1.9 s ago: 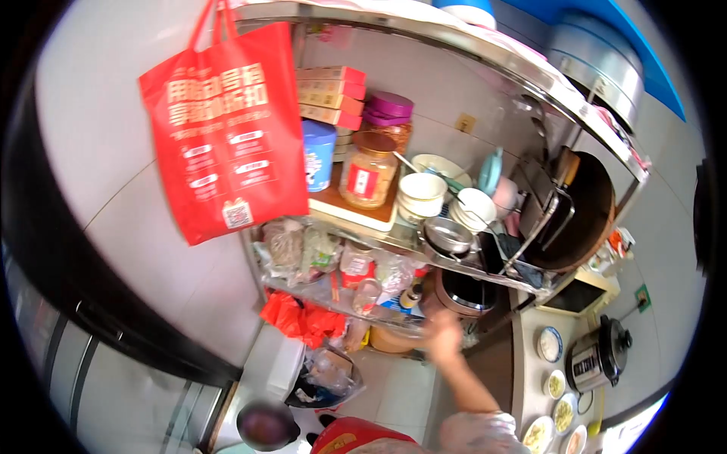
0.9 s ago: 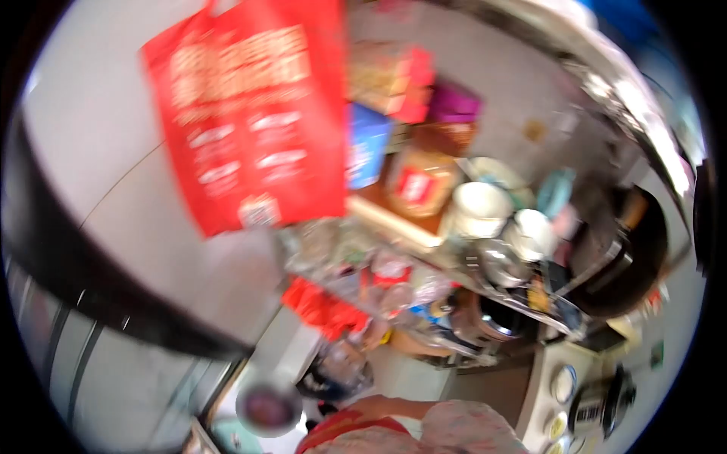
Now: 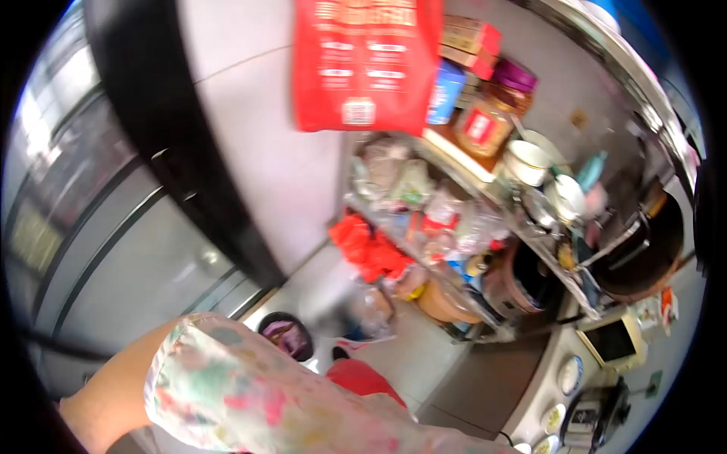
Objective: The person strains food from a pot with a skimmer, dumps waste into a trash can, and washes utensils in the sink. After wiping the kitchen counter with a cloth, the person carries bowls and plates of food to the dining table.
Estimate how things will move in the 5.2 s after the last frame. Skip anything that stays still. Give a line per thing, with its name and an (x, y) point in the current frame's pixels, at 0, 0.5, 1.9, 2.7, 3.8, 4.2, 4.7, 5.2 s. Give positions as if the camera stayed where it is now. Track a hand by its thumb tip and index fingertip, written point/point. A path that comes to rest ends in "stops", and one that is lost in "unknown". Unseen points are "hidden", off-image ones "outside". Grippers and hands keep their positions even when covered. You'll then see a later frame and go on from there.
right hand: (152, 404)/(146, 387) outside unknown

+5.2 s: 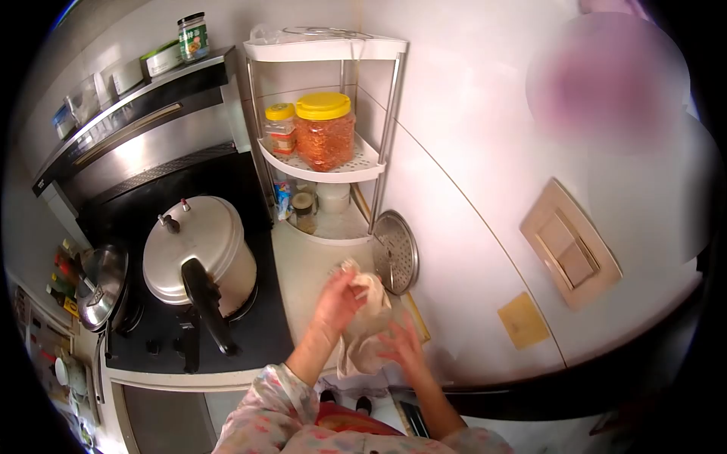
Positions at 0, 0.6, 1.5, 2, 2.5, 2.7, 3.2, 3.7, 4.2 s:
small cream wiping cloth: (367, 289) (336, 220) (326, 229) (271, 234) (284, 280) (258, 304) (261, 283) (187, 335) (286, 305)
left hand: (348, 272)/(353, 271) (351, 307)/(355, 290) (350, 312)/(355, 293) (298, 288)/(290, 270) (303, 311)/(305, 302) (268, 330)/(269, 321) (282, 312)/(278, 298) (213, 361)/(207, 350) (300, 328)/(299, 327)
right hand: (397, 341)/(400, 324) (337, 220)/(344, 211) (331, 229)/(329, 226) (294, 251)/(290, 243) (200, 261)/(208, 261) (228, 276)/(234, 292) (208, 329)/(205, 307) (221, 337)/(227, 305) (307, 330)/(307, 321)

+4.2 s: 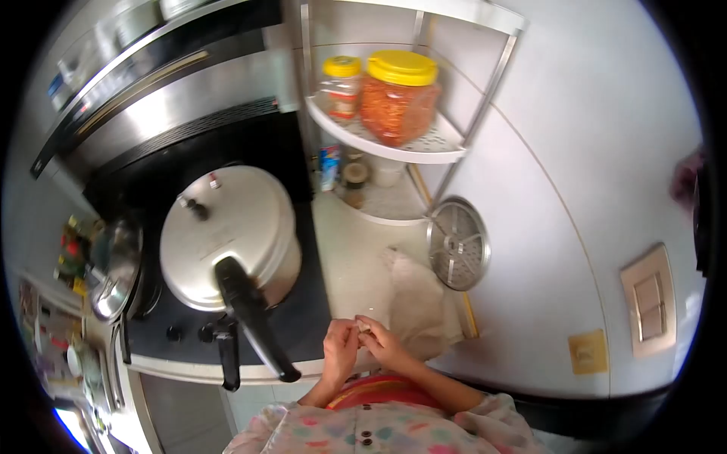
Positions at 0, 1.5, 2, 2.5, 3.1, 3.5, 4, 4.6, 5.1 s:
small cream wiping cloth: (361, 327) (400, 308) stops
left hand: (352, 327)/(351, 325) outside unknown
right hand: (363, 333)/(361, 321) outside outside outside outside unknown

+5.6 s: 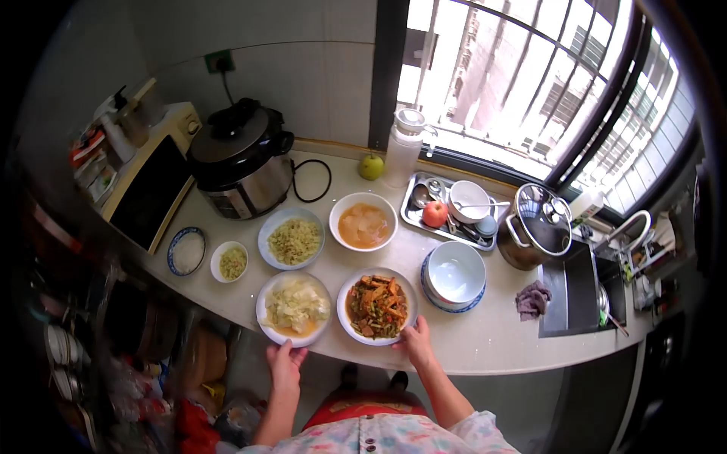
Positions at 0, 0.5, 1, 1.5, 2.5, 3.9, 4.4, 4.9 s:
plate of stir-fried tofu and peppers: (376, 306) (422, 342) (445, 355) (527, 413) hidden hidden hidden hidden
white bowl of orange soup: (363, 222) (363, 222) (364, 222) (482, 319) hidden hidden hidden hidden
left hand: (289, 343)/(287, 339) (369, 324)/(381, 319) (355, 246)/(341, 230) (453, 349)/(457, 305) outside/(599, 453) unknown
right hand: (403, 327)/(405, 315) (449, 369)/(450, 353) (460, 387)/(464, 375) (522, 446)/(526, 438) unknown

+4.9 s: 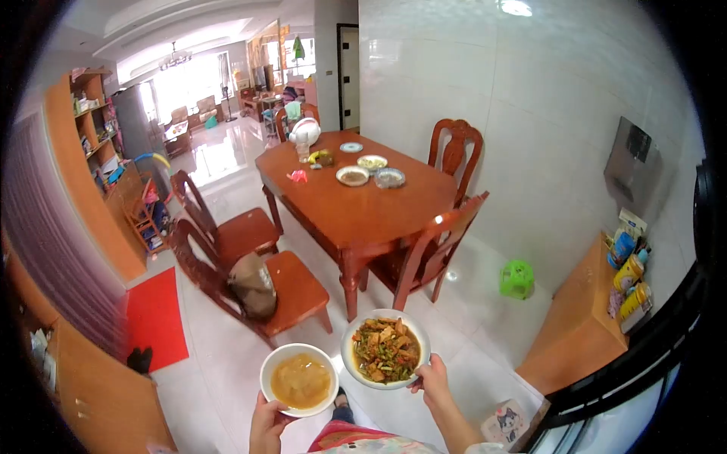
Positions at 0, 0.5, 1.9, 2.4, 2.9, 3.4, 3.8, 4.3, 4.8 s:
plate of stir-fried tofu and peppers: (385, 348) (379, 239) (373, 204) (373, 204) (373, 204) (373, 204) (373, 204) (375, 202) (379, 186)
white bowl of orange soup: (300, 380) (321, 250) (338, 199) (338, 199) (338, 199) (338, 199) (338, 199) (339, 199) (346, 183)
plastic-wrapped white plate of brown food: (353, 176) (353, 176) (353, 176) (342, 181) (316, 178) (310, 173) stops
plastic-wrapped blue patterned plate of food: (390, 178) (390, 178) (385, 175) (382, 173) (344, 172) stops
left hand: (285, 408)/(276, 383) (305, 262)/(303, 251) (330, 183)/(331, 185) (330, 187)/(330, 187) (307, 186)/(306, 186) (303, 182)/(301, 182) (310, 192)/(312, 198) (324, 199)/(325, 203) (333, 182)/(336, 184)
right hand: (417, 370)/(417, 359) (393, 251)/(396, 249) (398, 185)/(402, 189) (394, 179)/(395, 178) (356, 175)/(356, 175) (348, 173)/(349, 175) (390, 187)/(388, 189) (392, 200)/(391, 201) (392, 190)/(393, 191)

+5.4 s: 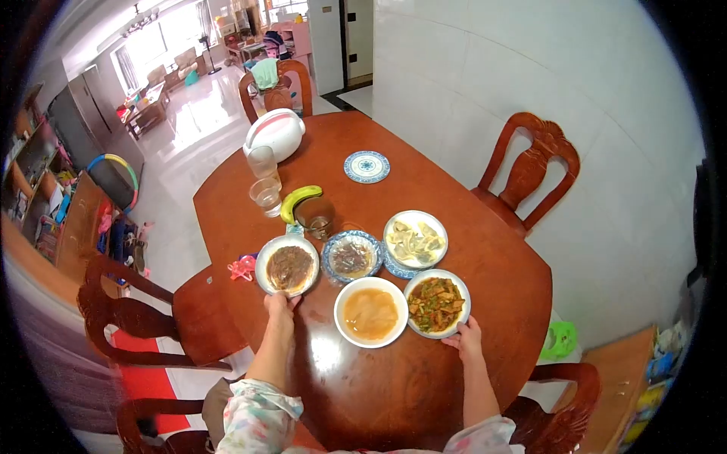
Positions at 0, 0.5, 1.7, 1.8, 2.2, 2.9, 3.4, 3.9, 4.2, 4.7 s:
plastic-wrapped white plate of brown food: (287, 267) (341, 372) hidden hidden hidden hidden hidden (513, 357) (507, 306) (493, 280)
left hand: (285, 292)/(282, 284) (306, 391)/(306, 372) unknown
right hand: (460, 323)/(461, 314) (405, 359)/(391, 347) unknown

